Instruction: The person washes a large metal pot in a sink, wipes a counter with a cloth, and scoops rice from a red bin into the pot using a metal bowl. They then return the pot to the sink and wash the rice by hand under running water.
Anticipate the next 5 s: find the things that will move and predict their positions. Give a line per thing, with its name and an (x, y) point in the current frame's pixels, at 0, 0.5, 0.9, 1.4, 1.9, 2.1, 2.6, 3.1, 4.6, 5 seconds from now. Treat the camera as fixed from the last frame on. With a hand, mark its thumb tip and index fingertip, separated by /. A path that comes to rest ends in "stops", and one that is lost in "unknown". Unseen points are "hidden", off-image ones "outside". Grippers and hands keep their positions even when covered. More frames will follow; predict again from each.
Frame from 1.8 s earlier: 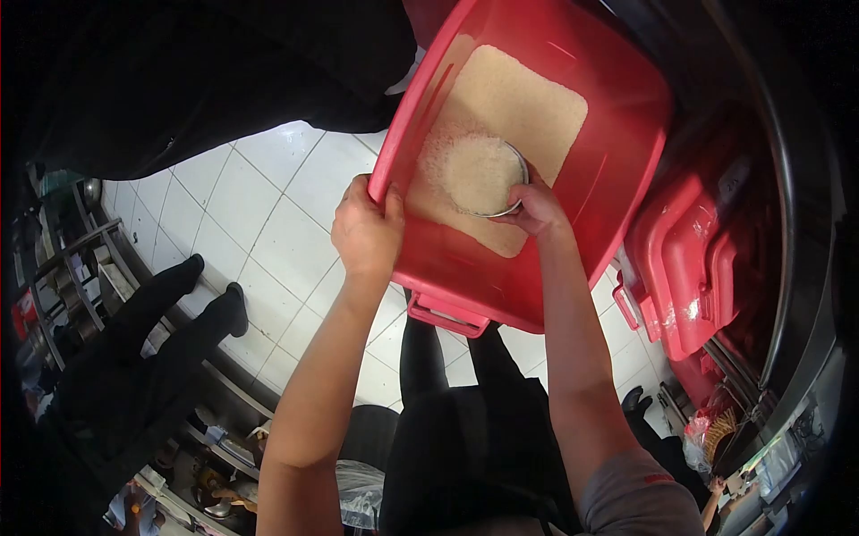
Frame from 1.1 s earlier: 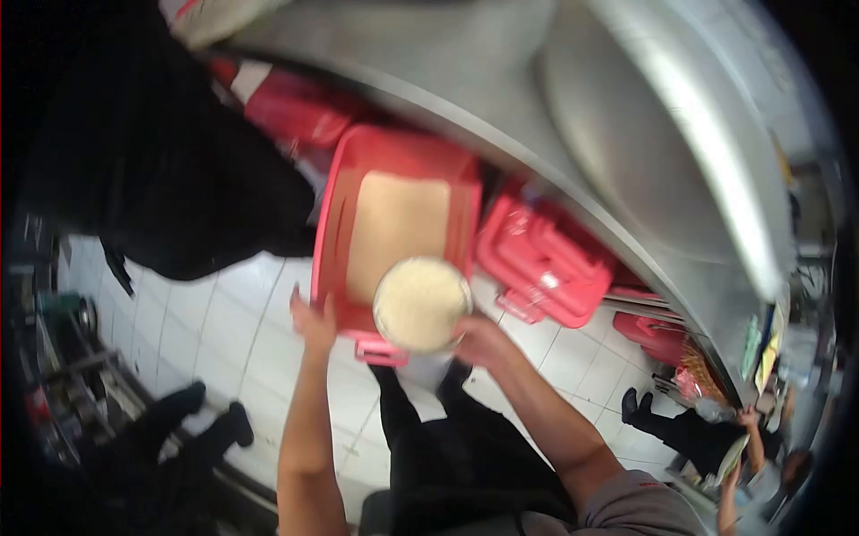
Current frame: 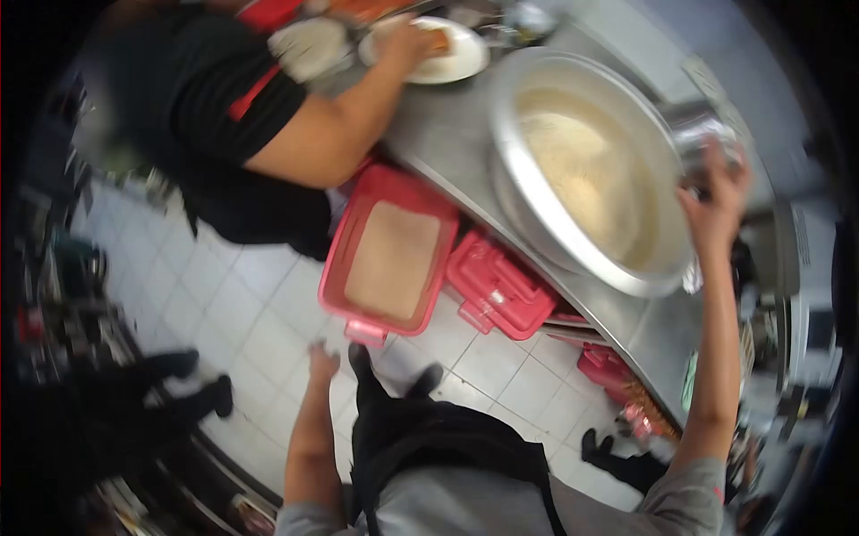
small steel scooping cup: (701, 137) (395, 301) (398, 234) (374, 285) (398, 271) (405, 286) (625, 170) (693, 145) (380, 276) (385, 281)
left hand: (336, 354)/(322, 340) (331, 273)/(322, 268) (326, 273)/(321, 266) (325, 273)/(319, 265) (327, 278)/(318, 268) (327, 332)/(313, 321) (331, 447)/(329, 443) (347, 343)/(344, 334) (327, 276)/(321, 272) (316, 331)/(301, 324)
right hand: (687, 189)/(701, 139) (417, 304)/(413, 291) (400, 254)/(394, 228) (377, 286)/(375, 270) (410, 285)/(404, 271) (423, 306)/(409, 285) (671, 222)/(635, 191) (686, 192)/(696, 145) (391, 285)/(390, 269) (406, 298)/(388, 276)

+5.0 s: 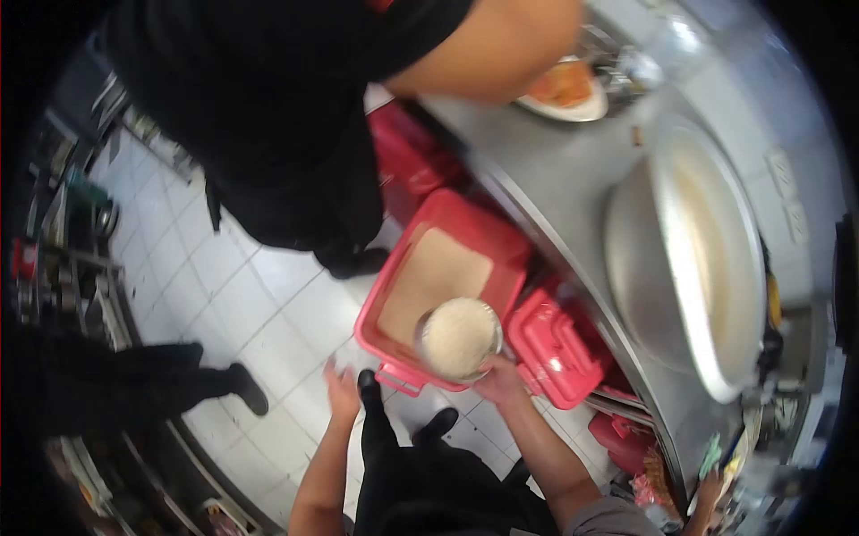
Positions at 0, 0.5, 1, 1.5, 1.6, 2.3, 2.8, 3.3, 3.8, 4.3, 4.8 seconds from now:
small steel scooping cup: (459, 340) (794, 318) (816, 281) (425, 317) (446, 281) (419, 317) (464, 344) (807, 316) (835, 248) (436, 297) (405, 322)
red plastic rice bin: (443, 285) (443, 285) (443, 285) (445, 289) (444, 290) (442, 290) (442, 289) (442, 289) (442, 289) (440, 281) (428, 270)
left hand: (348, 370)/(330, 358) (324, 492)/(303, 478) (358, 374)/(344, 352) (376, 304)/(369, 293) (375, 304)/(368, 293) (372, 304)/(366, 293) (344, 379)/(325, 367) (327, 466)/(307, 450) (350, 371)/(338, 346) (376, 302)/(370, 289) (376, 297)/(371, 289)
right hand: (483, 367)/(461, 334) (798, 373)/(787, 322) (783, 321)/(817, 295) (433, 322)/(441, 293) (437, 293)/(451, 271) (431, 328)/(429, 308) (487, 375)/(464, 340) (810, 369)/(808, 310) (803, 298)/(837, 264) (440, 305)/(443, 277) (409, 320)/(413, 300)

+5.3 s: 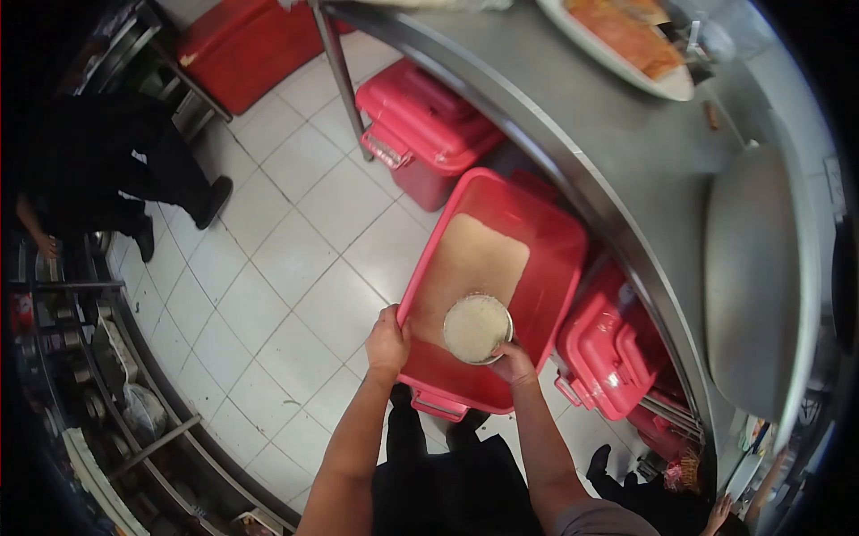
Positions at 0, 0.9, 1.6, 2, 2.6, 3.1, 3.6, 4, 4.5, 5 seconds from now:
small steel scooping cup: (478, 330) (818, 254) (518, 339) (498, 270) (458, 323) (485, 327) (778, 274) (811, 234) (546, 289) (505, 295)
red plastic rice bin: (490, 292) (603, 487) (488, 308) (461, 277) (476, 279) (490, 316) stops
left hand: (409, 323)/(396, 307) (368, 498)/(345, 483) (412, 327)/(388, 311) (405, 321)/(397, 307) (405, 320)/(396, 308) (394, 366)/(369, 343) (366, 511)/(346, 497) (364, 473)/(353, 458) (307, 468)/(299, 453) (270, 432)/(270, 414)

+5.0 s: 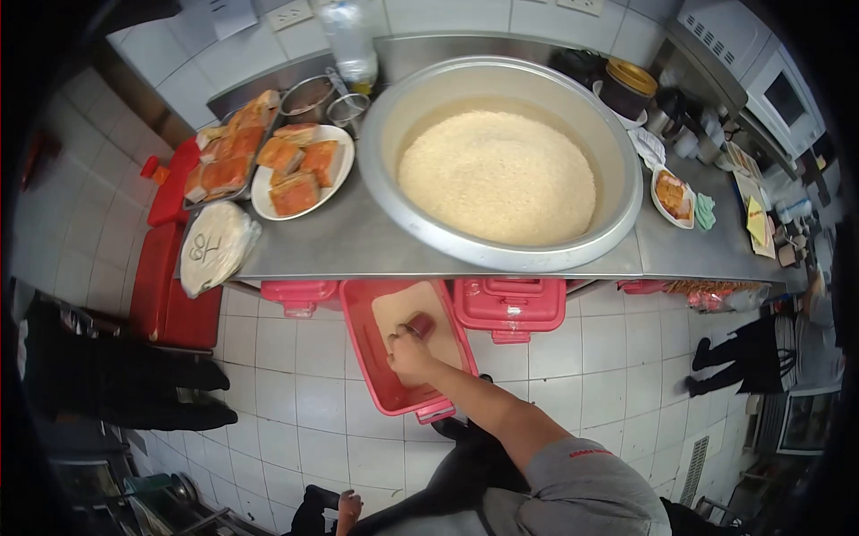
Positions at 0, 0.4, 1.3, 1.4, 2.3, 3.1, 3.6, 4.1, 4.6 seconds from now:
red plastic rice bin: (405, 346) (413, 345) (382, 319) (382, 319) (398, 365) (386, 307) (386, 307) (386, 307) hidden
red plastic bin lid: (509, 301) (509, 301) (443, 326) (412, 340) (411, 341) (391, 290) (391, 290) (391, 290) hidden
large metal pot: (499, 163) (499, 163) (499, 163) (499, 163) (499, 163) (499, 163) (499, 163) (504, 190) (514, 280)
left hand: (358, 496)/(353, 487) (394, 399)/(390, 393) (384, 335)/(392, 337) (367, 376)/(375, 378) (371, 388)/(377, 398) (369, 427)/(373, 421) (328, 364)/(327, 349) (417, 115)/(420, 91) (521, 126)/(487, 133)
right hand: (395, 354)/(396, 346) (444, 341)/(437, 322) (509, 320)/(514, 318) (483, 336)/(482, 344) (439, 363)/(469, 349) (415, 323)/(408, 324) (593, 213)/(646, 206) (596, 276)/(625, 272) (608, 404)/(633, 385)

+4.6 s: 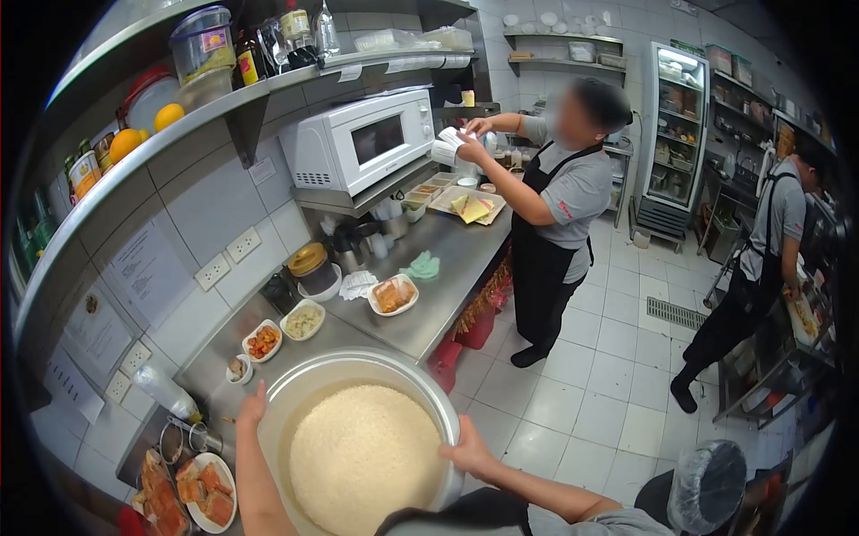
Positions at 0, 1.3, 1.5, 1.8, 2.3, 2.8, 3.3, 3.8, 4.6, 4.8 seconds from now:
large metal pot: (358, 449) (584, 368) (607, 355) (638, 326) (644, 281) (649, 245) (643, 219) (666, 207) (710, 195) (722, 193)
left hand: (264, 383)/(261, 398) (572, 291)/(561, 301) (602, 283)/(591, 290) (635, 264)/(625, 270) (635, 230)/(626, 236) (638, 205)/(629, 210) (629, 185)/(621, 190) (658, 181)/(652, 183) (707, 176)/(702, 176) (718, 176)/(712, 177)
right hand: (442, 449)/(450, 422) (649, 387)/(654, 381) (663, 374)/(669, 372) (689, 339)/(693, 335) (689, 275)/(690, 276) (687, 231)/(687, 232) (677, 202)/(677, 201) (694, 195)/(694, 196) (724, 192)/(727, 195) (736, 192)/(738, 193)

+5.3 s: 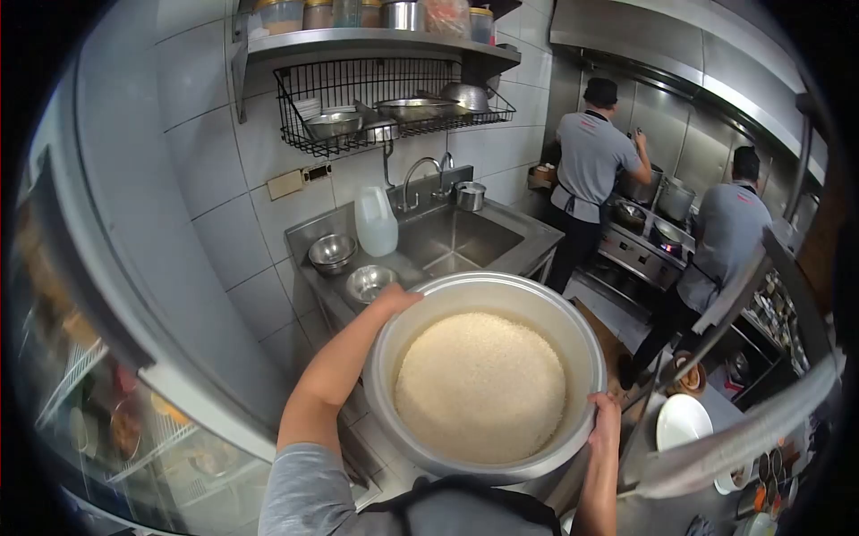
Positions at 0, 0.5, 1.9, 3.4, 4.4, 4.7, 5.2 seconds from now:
large metal pot: (483, 378) (495, 302) (516, 224) (506, 218) stops
left hand: (423, 297)/(401, 299) (439, 252)/(421, 255) (466, 177)/(450, 175) (469, 174)/(471, 181) (466, 203)/(463, 190) stops
right hand: (594, 396)/(592, 391) (576, 306)/(574, 306) (562, 204)/(563, 197) (549, 198)/(551, 191) (535, 211)/(532, 213) stops

